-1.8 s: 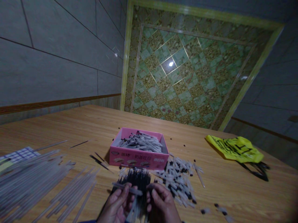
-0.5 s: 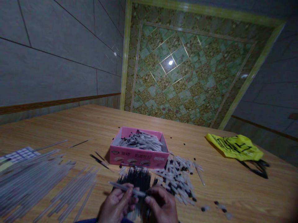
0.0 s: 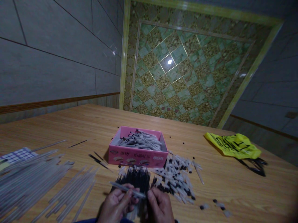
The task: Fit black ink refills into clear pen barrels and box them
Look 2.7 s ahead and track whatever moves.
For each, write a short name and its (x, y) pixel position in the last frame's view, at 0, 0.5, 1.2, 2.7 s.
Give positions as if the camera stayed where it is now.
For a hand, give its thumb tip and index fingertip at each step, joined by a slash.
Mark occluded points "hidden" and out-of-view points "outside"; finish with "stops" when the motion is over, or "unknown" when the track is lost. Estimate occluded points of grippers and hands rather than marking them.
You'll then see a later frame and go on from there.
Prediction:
left hand: (135, 189)/(131, 187) (135, 189)/(131, 187) (134, 188)/(130, 186) (129, 184)/(132, 186)
right hand: (148, 192)/(147, 204) (147, 195)/(147, 203) (148, 195)/(148, 198) (165, 201)/(164, 200)

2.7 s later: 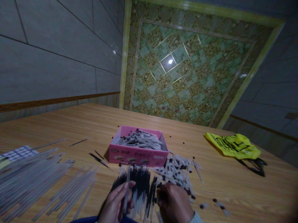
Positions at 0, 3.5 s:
clear pen barrel: (127, 191) (154, 139)
left hand: (129, 183)/(133, 184) (120, 179)/(121, 181)
right hand: (165, 199)/(164, 199) (163, 138)/(165, 136)

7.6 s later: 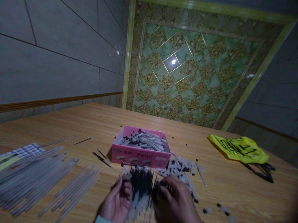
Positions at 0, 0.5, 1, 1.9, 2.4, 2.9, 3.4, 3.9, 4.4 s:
clear pen barrel: (127, 177) (128, 177) (134, 182) (136, 186) (136, 187) (135, 186) (137, 187) (133, 181) (146, 193)
left hand: (124, 181)/(125, 177) (125, 181)/(126, 177) (134, 181)/(131, 180) (139, 183)/(134, 182) (140, 183)/(134, 182) (138, 183)/(133, 182) (138, 183)/(134, 182) (134, 179)/(136, 175) (146, 194)/(146, 192)
right hand: (165, 190)/(161, 191) (164, 204)/(157, 206) (158, 193)/(157, 194) (156, 192)/(156, 197) (157, 191)/(157, 205) (153, 196)/(154, 202) (154, 193)/(155, 210) (161, 214)/(160, 206) (169, 183)/(167, 181)

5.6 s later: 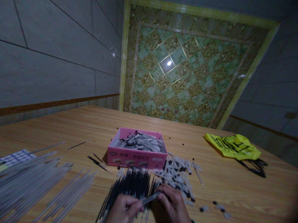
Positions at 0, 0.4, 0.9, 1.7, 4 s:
clear pen barrel: (146, 201) (142, 194) (141, 189) hidden hidden
clear and black pen cap: (158, 195) (155, 191) (156, 188) hidden hidden
left hand: (143, 200)/(142, 215) (133, 185)/(136, 194) (82, 191)/(87, 181) (87, 196)/(98, 192) (131, 191)/(131, 186)
right hand: (158, 193)/(155, 200) (160, 186)/(159, 195) (161, 186)/(159, 191) unknown

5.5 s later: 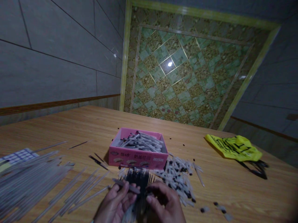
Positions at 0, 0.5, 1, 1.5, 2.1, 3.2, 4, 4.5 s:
right hand: (149, 199)/(147, 194) (147, 200)/(147, 198) (147, 199)/(147, 199) (147, 199)/(147, 199) (153, 189)/(149, 188) (145, 201)/(146, 198) (145, 200)/(146, 198) (147, 197)/(148, 211)

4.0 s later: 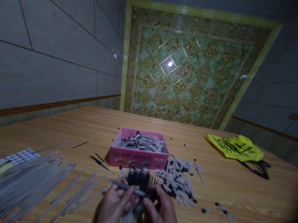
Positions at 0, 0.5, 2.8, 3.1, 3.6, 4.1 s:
clear pen barrel: (128, 188) (129, 188) (147, 196) (145, 198) (144, 199) (157, 163)
clear and black pen cap: hidden hidden (159, 186) (155, 192) (155, 194) (169, 169)
right hand: (146, 200)/(147, 198) (148, 197)/(149, 211) (159, 187)/(158, 190) (157, 189)/(157, 197) (157, 186)/(162, 199) (173, 167)/(174, 179)

